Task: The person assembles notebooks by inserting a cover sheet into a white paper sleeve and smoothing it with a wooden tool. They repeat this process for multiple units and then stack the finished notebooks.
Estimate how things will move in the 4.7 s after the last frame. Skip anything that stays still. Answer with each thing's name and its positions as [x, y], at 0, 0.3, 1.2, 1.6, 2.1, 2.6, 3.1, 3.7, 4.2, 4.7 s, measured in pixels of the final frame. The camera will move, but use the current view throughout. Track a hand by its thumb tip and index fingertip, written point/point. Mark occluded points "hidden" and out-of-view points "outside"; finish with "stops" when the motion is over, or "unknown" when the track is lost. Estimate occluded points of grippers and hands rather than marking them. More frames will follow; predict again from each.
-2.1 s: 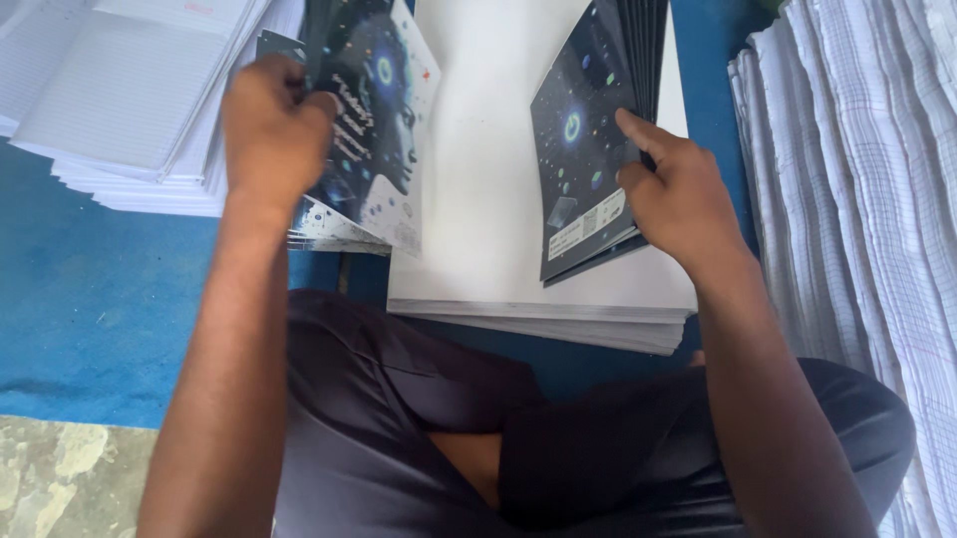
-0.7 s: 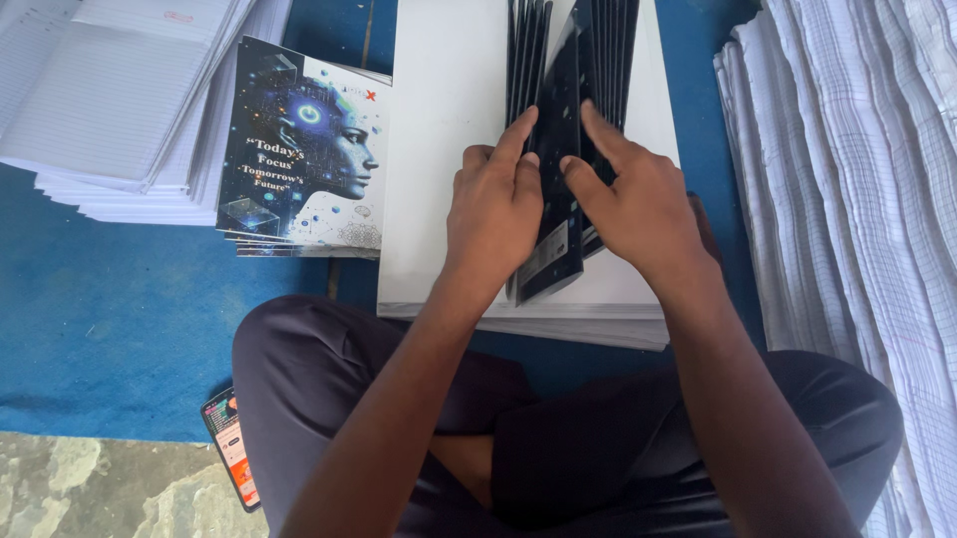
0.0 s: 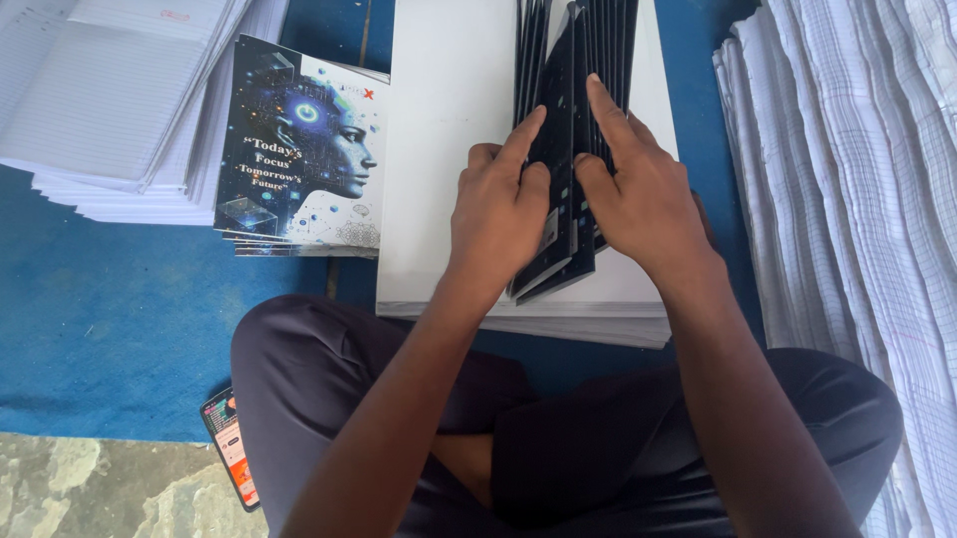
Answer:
thick bunch of dark blue notebooks: [594, 127] [595, 127] [595, 129] [594, 130] [597, 132] [596, 134] [577, 136] [560, 140] stops
left hand: [536, 163]/[536, 112] [535, 160]/[524, 105] [536, 153]/[517, 106] [552, 152]/[513, 104] [549, 132]/[506, 106] [549, 131]/[503, 106] [553, 138]/[532, 131] [446, 150]/[445, 141] [273, 174]/[200, 149] [263, 170]/[227, 179]
right hand: [584, 160]/[602, 80] [591, 161]/[592, 89] [591, 157]/[583, 102] [591, 158]/[584, 102] [590, 158]/[587, 102] [590, 158]/[587, 102] [565, 145]/[583, 97] [555, 172]/[587, 93] [557, 172]/[586, 97] [555, 177]/[588, 102]

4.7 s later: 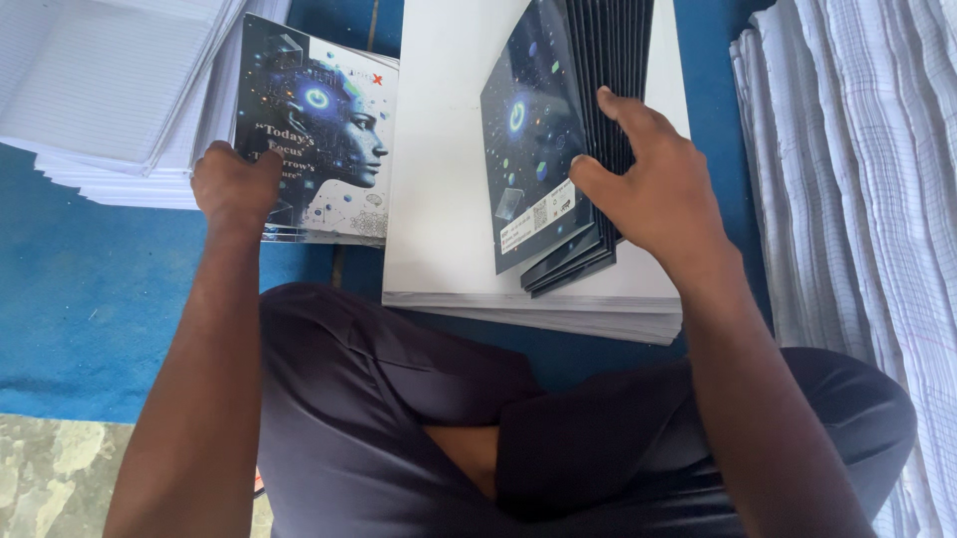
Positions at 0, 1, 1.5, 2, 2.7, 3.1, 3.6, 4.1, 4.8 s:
thick bunch of dark blue notebooks: [579, 131] [600, 130] [649, 130] [657, 123] [659, 125] [657, 128] [645, 133] stops
bunch of dark blue robot-face notebooks: [314, 129] [315, 119] [380, 100] [531, 124] [598, 126] stops
left hand: [277, 155]/[241, 163] [276, 144]/[260, 139] [333, 96]/[312, 81] [499, 171]/[469, 108] [600, 177]/[569, 94] [624, 181]/[575, 99] [638, 186]/[573, 102] [609, 167]/[583, 100] [613, 171]/[583, 102]
right hand: [579, 169]/[614, 94] [641, 152]/[651, 58] [670, 154]/[673, 81] [653, 126]/[658, 73] [613, 133]/[633, 119] [605, 147]/[641, 107] [635, 146]/[649, 73] [651, 135]/[624, 113] [640, 138]/[651, 59]

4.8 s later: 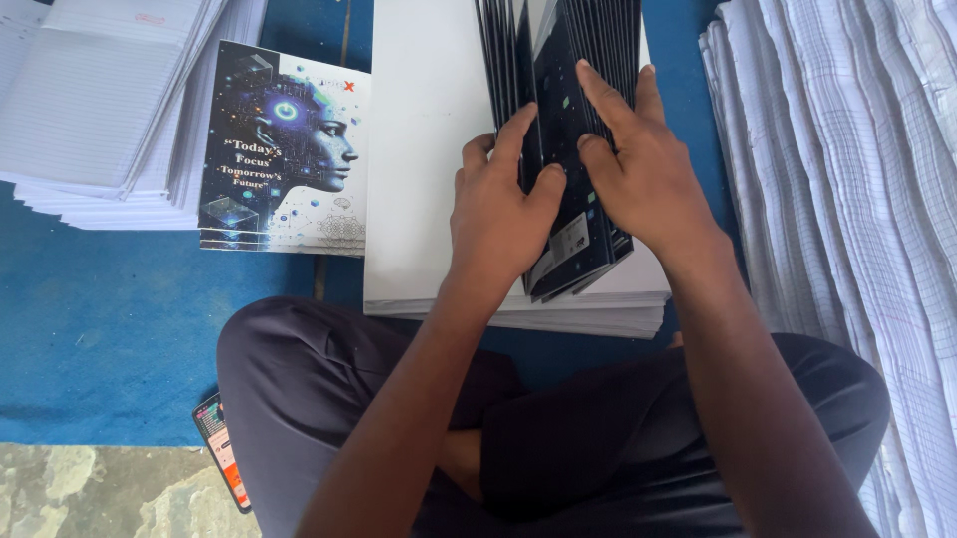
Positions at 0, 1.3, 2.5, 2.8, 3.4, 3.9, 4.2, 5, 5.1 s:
left hand: [558, 171]/[526, 105] [544, 147]/[538, 121] [541, 163]/[516, 105] [542, 160]/[522, 111] [547, 133]/[548, 126] [550, 137]/[511, 108] [558, 141]/[522, 114] [556, 143]/[510, 106] [562, 146]/[511, 108]
right hand: [583, 137]/[586, 59] [567, 146]/[582, 90] [557, 149]/[582, 90] [560, 150]/[583, 95] [547, 162]/[583, 86] [558, 161]/[587, 91] stops

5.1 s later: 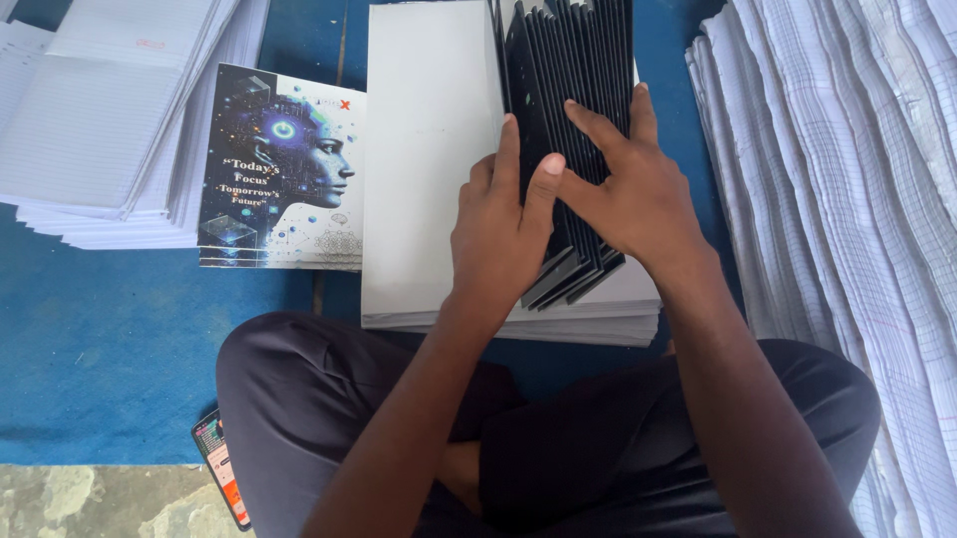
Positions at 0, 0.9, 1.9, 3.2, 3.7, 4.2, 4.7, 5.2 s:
thick bunch of dark blue notebooks: [574, 146] [570, 146] [561, 146] [555, 148] [552, 147] [553, 145] stops
bunch of dark blue robot-face notebooks: [284, 166] [284, 166] [284, 166] [284, 160] [275, 153] [253, 141] [335, 154] [429, 169]
left hand: [555, 162]/[505, 125] [544, 160]/[532, 138] [355, 169]/[334, 145] [263, 199]/[212, 204] [249, 188]/[239, 187] [232, 178]/[190, 165] [330, 203]/[295, 194] [459, 223]/[392, 131]

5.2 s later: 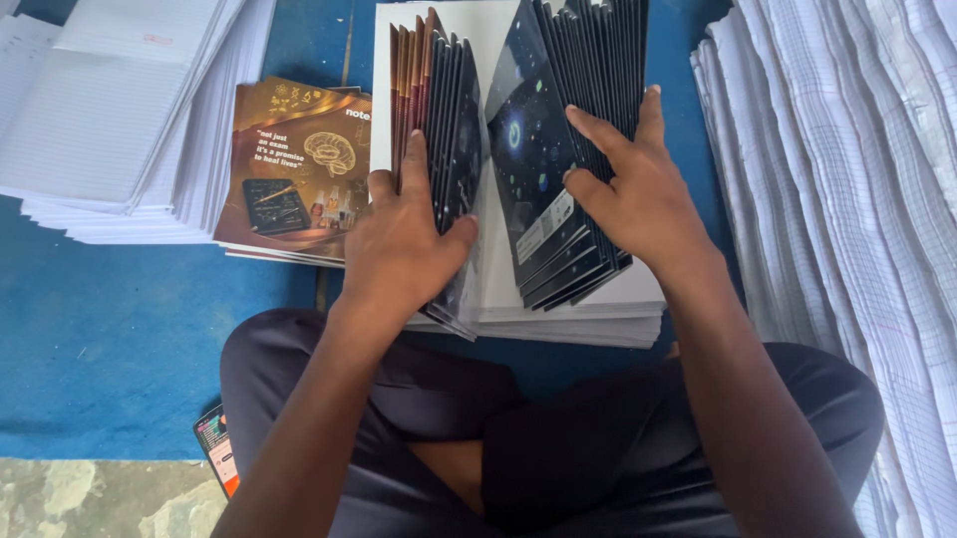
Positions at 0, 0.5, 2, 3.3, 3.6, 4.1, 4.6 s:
bunch of dark blue robot-face notebooks: [456, 172] [476, 162] [497, 153] stops
bunch of brown notebooks: [411, 142] [436, 135] [466, 136] [469, 139] [480, 140] stops
left hand: [468, 224]/[403, 131] [492, 199]/[466, 126] [517, 204]/[500, 130] [541, 216]/[500, 130] [520, 202]/[507, 131] [528, 220]/[500, 131] [536, 213]/[505, 131]
right hand: [572, 177]/[579, 111] [568, 170]/[556, 132] [560, 175]/[562, 112] [540, 192]/[563, 120] stops

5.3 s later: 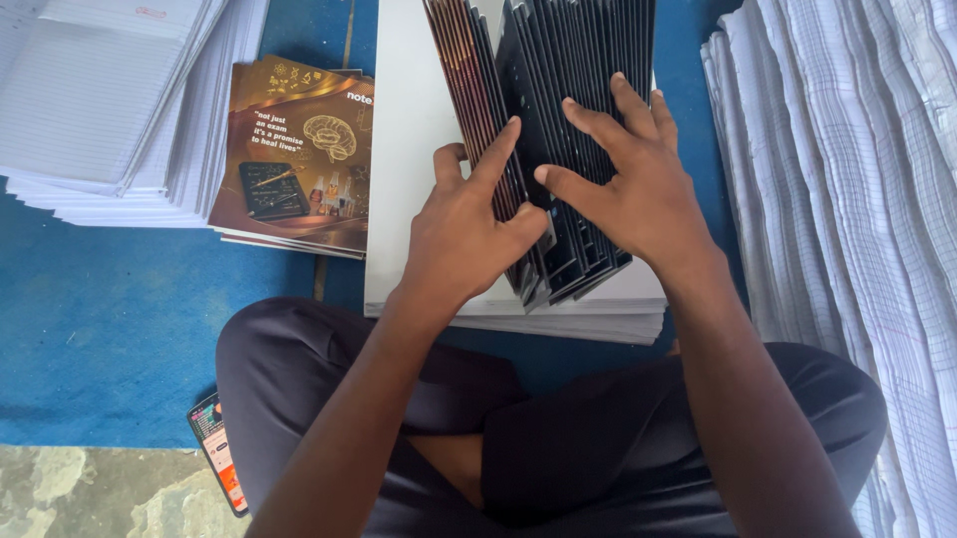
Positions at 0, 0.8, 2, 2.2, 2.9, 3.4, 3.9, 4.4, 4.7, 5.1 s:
bunch of brown notebooks: [480, 134] [481, 136] [483, 137] [485, 137] [463, 138] [359, 132] [278, 141] [296, 155] [306, 152] [306, 152]
left hand: [530, 217]/[508, 121] [509, 202]/[508, 122] [531, 213]/[503, 122] [550, 214]/[505, 120] [486, 211]/[472, 128] [317, 175]/[316, 101] [211, 168]/[215, 115] [263, 195]/[242, 135] [511, 176]/[491, 143] [606, 96]/[486, 76]
right hand: [541, 183]/[571, 111] [550, 180]/[575, 110] [557, 181]/[578, 109] [548, 184]/[581, 110] [581, 179]/[597, 97] [586, 180]/[601, 101] [590, 179]/[606, 97] [592, 182]/[661, 62] [566, 189]/[694, 66] [672, 107]/[672, 90]

